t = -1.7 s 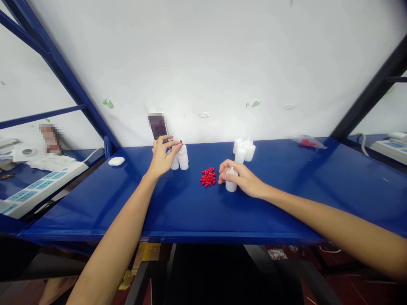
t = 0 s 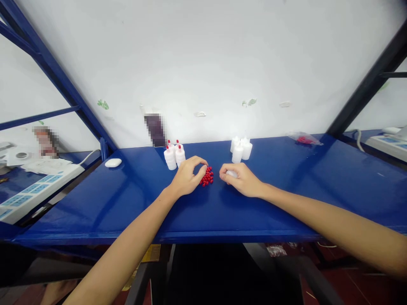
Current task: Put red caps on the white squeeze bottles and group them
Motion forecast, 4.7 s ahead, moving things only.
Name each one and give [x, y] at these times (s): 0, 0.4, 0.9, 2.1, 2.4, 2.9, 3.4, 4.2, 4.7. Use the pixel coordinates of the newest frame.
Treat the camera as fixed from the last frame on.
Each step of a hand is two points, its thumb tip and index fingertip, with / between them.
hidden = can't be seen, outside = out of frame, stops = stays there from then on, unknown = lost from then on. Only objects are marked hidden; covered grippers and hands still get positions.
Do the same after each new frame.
stack of white squeeze bottle tops: [231, 176] [231, 176] [232, 177] [226, 177] [225, 178] [224, 179] [233, 173] [231, 179] [228, 185]
white squeeze bottle top: hidden hidden hidden hidden hidden [221, 177] [169, 174] stops
small red cap: hidden hidden hidden [216, 172] [216, 172] [215, 173] [166, 169] stops
left hand: [205, 166]/[209, 168] [203, 165]/[205, 158] [197, 170]/[203, 174] [220, 172]/[218, 170] [221, 177]/[223, 176] [214, 174]/[216, 175] [174, 170]/[167, 172] [190, 181]/[192, 178] [206, 177]/[206, 177]
right hand: [221, 175]/[224, 181] [221, 176]/[224, 181] [226, 166]/[224, 179] [219, 165]/[222, 180] [215, 174]/[221, 185] [219, 171]/[219, 182] [216, 174]/[228, 181] [225, 167]/[227, 182] [220, 172]/[223, 189]

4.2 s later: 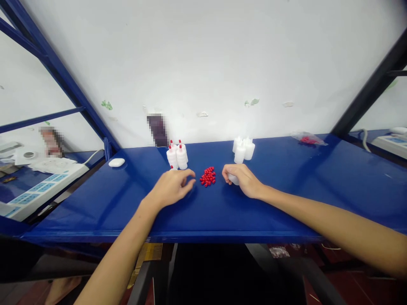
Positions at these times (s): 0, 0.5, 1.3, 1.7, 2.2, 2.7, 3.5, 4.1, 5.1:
white squeeze bottle top: hidden hidden hidden [232, 177] [172, 162] [173, 171] stops
small red cap: hidden hidden hidden hidden hidden hidden [212, 168] [229, 169] hidden
left hand: [192, 181]/[193, 178] [208, 177]/[208, 177] [233, 177]/[231, 175] [229, 177]/[230, 175] [168, 161]/[166, 159] [177, 170]/[179, 167] [212, 171]/[211, 171] [230, 172]/[230, 171] [223, 175]/[227, 173]
right hand: [227, 167]/[229, 182] [222, 172]/[225, 189] [225, 171]/[231, 187] [224, 174]/[216, 168] [216, 180]/[224, 184] [229, 168]/[222, 177] [226, 168]/[228, 180] [230, 169]/[232, 180] [223, 171]/[224, 179]

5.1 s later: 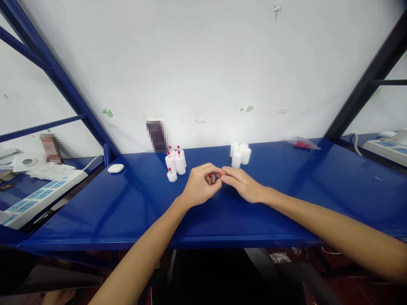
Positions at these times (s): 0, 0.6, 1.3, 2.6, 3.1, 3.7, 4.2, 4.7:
tall stack of white squeeze bottle tops: [237, 159] [237, 159] [237, 159] [236, 159] [236, 160] [231, 169] [232, 173] [232, 178]
white squeeze bottle top: hidden hidden [165, 163] [171, 172] stops
small red cap: hidden hidden [158, 160] [168, 166] stops
small red cap: hidden hidden hidden hidden hidden [207, 191] [208, 195] [235, 158]
left hand: [220, 180]/[225, 178] [226, 183]/[228, 183] [163, 161]/[160, 161] [186, 178]/[184, 185] [190, 181]/[189, 186] [205, 192]/[210, 191] [207, 196]/[209, 195] [237, 162]/[236, 159]
right hand: [221, 176]/[221, 184] [223, 179]/[224, 178] [216, 183]/[224, 184] [238, 145]/[235, 143] [234, 151]/[231, 150] [230, 161]/[223, 162] [230, 165]/[226, 165] [236, 163]/[229, 171]

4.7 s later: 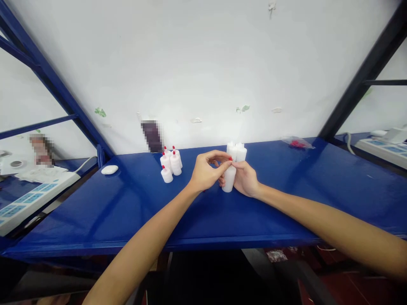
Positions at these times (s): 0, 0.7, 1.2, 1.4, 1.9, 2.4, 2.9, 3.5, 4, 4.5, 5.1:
white squeeze bottle top: [230, 169] [231, 171] [216, 154] [166, 160] [165, 169] stops
small red cap: [230, 158] [220, 152] [212, 147] [164, 153] [162, 162] stops
small red cap: hidden hidden hidden hidden hidden hidden [202, 175] [226, 166] [224, 166] [222, 165] [225, 171]
left hand: [233, 162]/[232, 159] [236, 166]/[232, 157] [211, 151]/[212, 147] [163, 155]/[162, 151] [162, 164]/[163, 161] [199, 191]/[203, 186] [201, 179]/[200, 179] [225, 166]/[223, 154] [227, 174]/[231, 162] [190, 157]/[191, 153] [223, 181]/[229, 173]
right hand: [231, 163]/[224, 172] [228, 160]/[226, 175] [228, 158]/[228, 177] [224, 160]/[227, 176] [230, 168]/[229, 179] [221, 167]/[221, 181] [222, 167]/[216, 172] [231, 158]/[224, 181] [224, 165]/[225, 182] [221, 164]/[222, 179] [218, 172]/[216, 182]

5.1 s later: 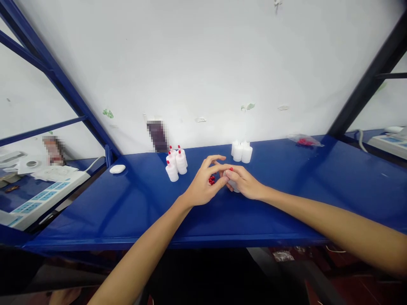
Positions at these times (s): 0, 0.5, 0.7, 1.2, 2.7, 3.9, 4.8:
white squeeze bottle top: [233, 175] [167, 160] [169, 161] [170, 164] stops
white squeeze bottle top: hidden hidden hidden hidden [234, 175] hidden [179, 184]
small red cap: [231, 169] [163, 154] [164, 155] [168, 158] stops
small red cap: hidden hidden hidden hidden [230, 166] hidden [177, 179]
left hand: [229, 179]/[235, 171] [164, 155]/[163, 154] [167, 157]/[166, 156] [189, 175]/[192, 175] [229, 168]/[230, 165] [235, 179]/[234, 176] [181, 190]/[180, 187]
right hand: [224, 170]/[222, 180] [218, 177]/[227, 182] [221, 178]/[232, 181] [226, 168]/[225, 182] [231, 160]/[229, 183] [228, 173]/[230, 183] [221, 180]/[223, 183]

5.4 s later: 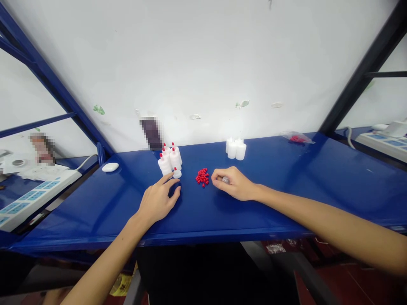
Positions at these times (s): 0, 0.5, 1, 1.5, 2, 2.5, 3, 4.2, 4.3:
tall stack of white squeeze bottle tops: [225, 180] [225, 188] [223, 183] hidden hidden hidden hidden hidden hidden
white squeeze bottle top: hidden hidden hidden hidden hidden hidden [220, 178] [176, 168] [176, 168]
small red cap: hidden [203, 185] [206, 181] hidden hidden hidden [213, 176] [174, 164] [174, 163]
left hand: [179, 187]/[180, 182] [202, 189]/[204, 186] [205, 183]/[208, 182] [219, 185]/[218, 187] [222, 187]/[221, 185] [223, 186]/[224, 183] [213, 178]/[215, 176] [174, 167]/[175, 164] [174, 167]/[175, 164]
right hand: [214, 183]/[216, 187] [221, 180]/[220, 194] [217, 179]/[214, 186] [215, 182]/[217, 194] [216, 184]/[220, 195] [216, 182]/[227, 192] [213, 182]/[211, 174] [226, 168]/[223, 171] [223, 171]/[222, 175]

